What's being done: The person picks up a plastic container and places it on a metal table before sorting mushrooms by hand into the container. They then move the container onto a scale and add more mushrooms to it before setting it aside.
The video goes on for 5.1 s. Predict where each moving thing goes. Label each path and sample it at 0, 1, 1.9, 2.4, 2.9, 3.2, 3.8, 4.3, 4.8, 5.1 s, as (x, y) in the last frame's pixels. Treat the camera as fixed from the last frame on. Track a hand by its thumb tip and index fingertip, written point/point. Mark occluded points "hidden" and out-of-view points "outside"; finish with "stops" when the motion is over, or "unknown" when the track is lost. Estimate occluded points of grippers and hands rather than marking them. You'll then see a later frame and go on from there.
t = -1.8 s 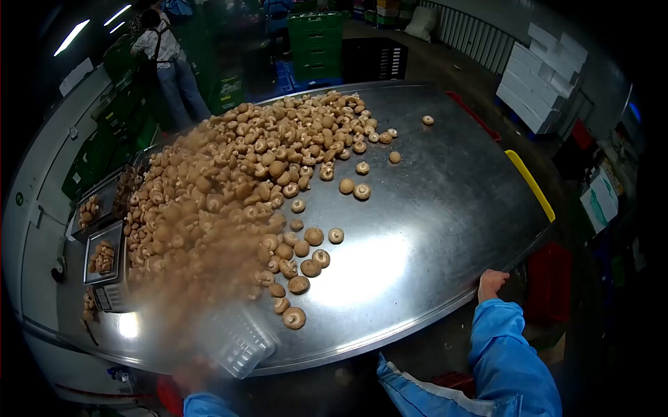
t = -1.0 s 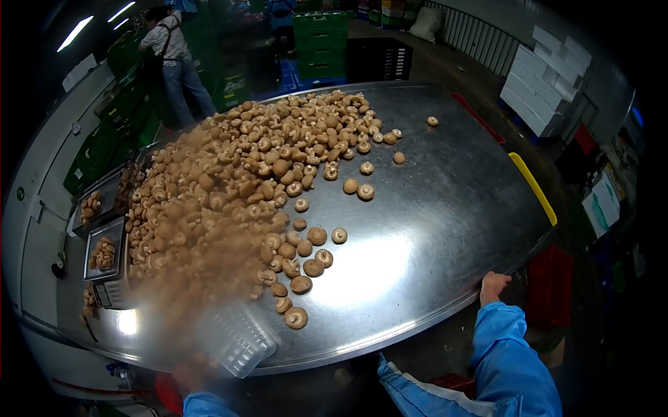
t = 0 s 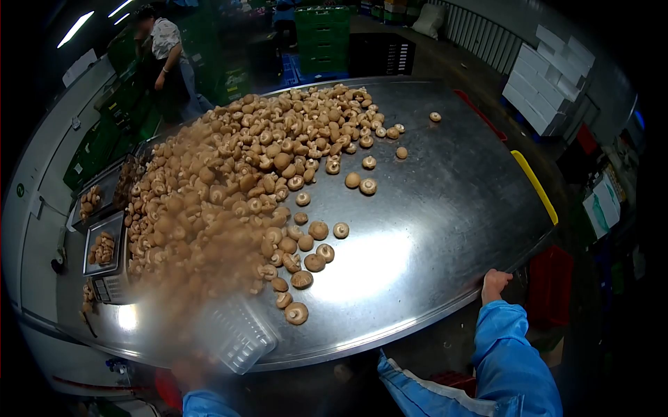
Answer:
left hand: (185, 356)/(188, 362) (180, 356)/(181, 361) (177, 358)/(182, 362) (173, 357)/(179, 361) (171, 354)/(176, 359) (175, 355)/(180, 359) (180, 355)/(182, 358) (179, 358)/(182, 366) (186, 360)/(181, 364) (188, 361)/(184, 365)
right hand: (497, 272)/(509, 274) (496, 271)/(507, 274) (495, 270)/(508, 275) (494, 269)/(507, 275) (494, 268)/(509, 273) (497, 265)/(511, 273) (463, 282)/(473, 267) (284, 300)/(282, 261) (181, 226)/(170, 194) (195, 274)/(185, 249)

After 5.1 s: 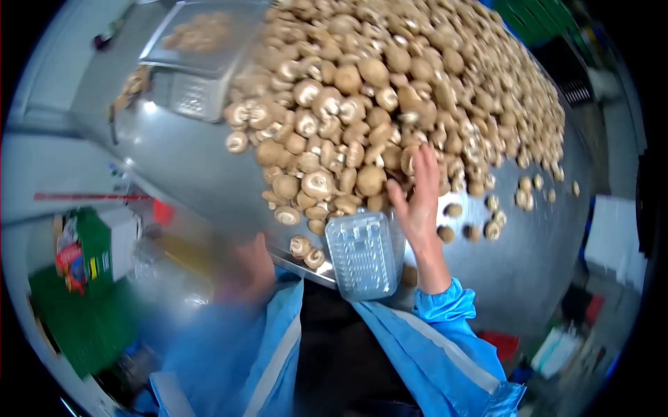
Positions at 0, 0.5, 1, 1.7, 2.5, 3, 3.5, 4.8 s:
stack of clear plastic trays: (364, 254) (364, 244) (374, 240) (383, 225) (390, 233) (389, 257) stops
clear plastic tray: hidden hidden hidden hidden hidden hidden (203, 218) (258, 201)
left hand: (258, 237)/(245, 235) (259, 261)/(258, 272) (267, 259)/(273, 259) (229, 232)/(235, 230) (223, 231)/(225, 235) (225, 214)/(234, 214) (207, 182)/(221, 171) (240, 184)/(249, 179)
right hand: (397, 182)/(415, 150) (342, 272)/(384, 249) (356, 272)/(402, 256) (351, 256)/(403, 255) (358, 254)/(396, 253) (328, 265)/(370, 260) (207, 235)/(208, 214) (284, 227)/(283, 224)

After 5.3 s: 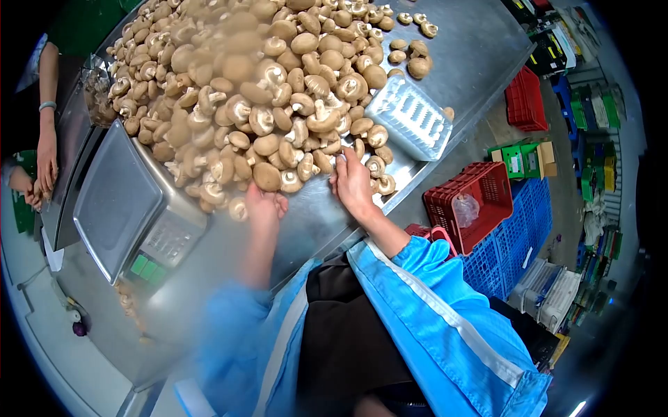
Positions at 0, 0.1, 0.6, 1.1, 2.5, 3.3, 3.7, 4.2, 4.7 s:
clear plastic tray: (303, 172) (298, 175) (274, 200) (272, 207) (284, 225) (284, 227) (284, 226) (246, 224) (132, 218)
left hand: (273, 184)/(271, 176) (273, 191)/(270, 183) (255, 239)/(244, 217) (256, 249)/(246, 223) (269, 262)/(261, 241) (269, 264)/(261, 243) (269, 264)/(263, 244) (236, 266)/(228, 241) (131, 261)/(120, 241)
right hand: (338, 158)/(334, 151) (339, 167)/(335, 157) (322, 199)/(314, 189) (326, 207)/(318, 194) (335, 223)/(327, 211) (332, 225)/(326, 213) (334, 225)/(328, 214) (301, 224)/(298, 208) (165, 205)/(162, 184)

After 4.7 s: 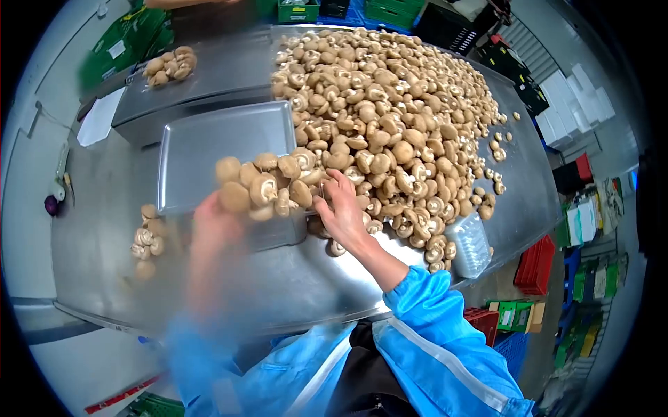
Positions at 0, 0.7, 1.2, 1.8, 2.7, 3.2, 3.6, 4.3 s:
clear plastic tray: (273, 185) (247, 171) (247, 171) (247, 171) (247, 171) (247, 171) (247, 171) hidden
left hand: (236, 214)/(235, 190) (203, 204)/(197, 184) (196, 160)/(191, 150) (183, 152)/(178, 149) (352, 270)/(357, 248) (305, 313)/(305, 297) (317, 322)/(320, 300) (320, 318)/(313, 299)
right hand: (317, 200)/(322, 184) (325, 210)/(323, 197) (374, 296)/(370, 292) (372, 294)/(369, 290) (371, 299)/(369, 298) (380, 297)/(375, 293) (423, 323)/(417, 325) unknown

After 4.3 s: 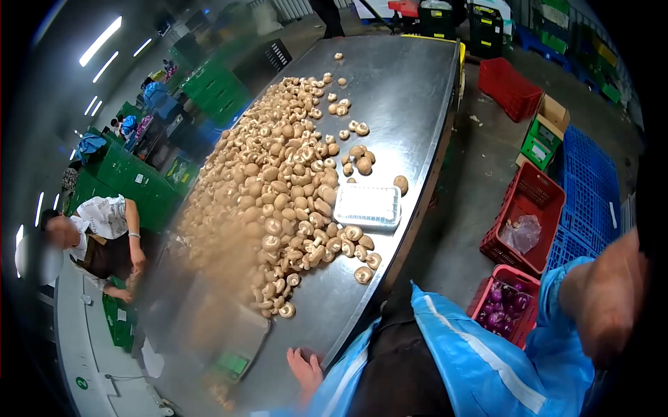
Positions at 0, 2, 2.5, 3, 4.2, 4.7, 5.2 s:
clear plastic tray: hidden hidden hidden hidden (358, 206) (310, 284) (302, 338)

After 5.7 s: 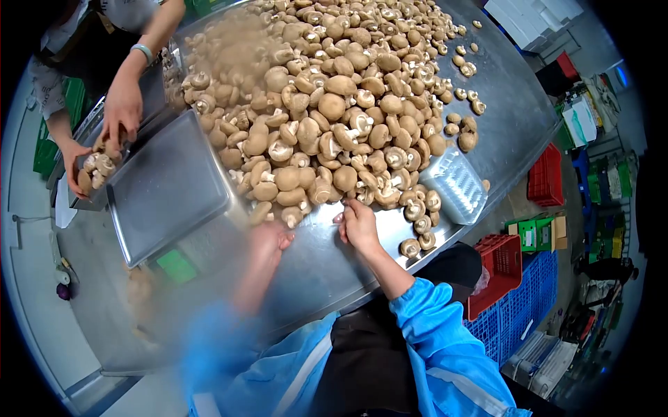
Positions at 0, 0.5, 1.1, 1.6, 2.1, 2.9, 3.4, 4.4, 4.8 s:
clear plastic tray: (311, 208) (309, 210) (314, 234) (313, 227) (196, 191) (173, 200) (176, 194) stops
brown mushroom: hidden hidden hidden hidden hidden hidden (266, 282) (259, 271) (196, 172)
brown mushroom with white stem: hidden hidden hidden hidden hidden (134, 217) (134, 217) (146, 256) (157, 234)
left hand: (282, 225)/(283, 216) (287, 240)/(291, 233) (293, 269)/(277, 238) (288, 264)/(268, 228) (177, 228)/(166, 200) (153, 245)/(137, 230) (243, 304)/(228, 278) (155, 256)/(137, 242) (181, 212)/(162, 186)
right hand: (347, 210)/(339, 202) (350, 214)/(347, 203) (360, 233)/(355, 220) (363, 228)/(357, 213) (242, 188)/(240, 167) (226, 208)/(223, 185) (258, 293)/(255, 268) (255, 279)/(244, 255) (184, 181)/(188, 153)

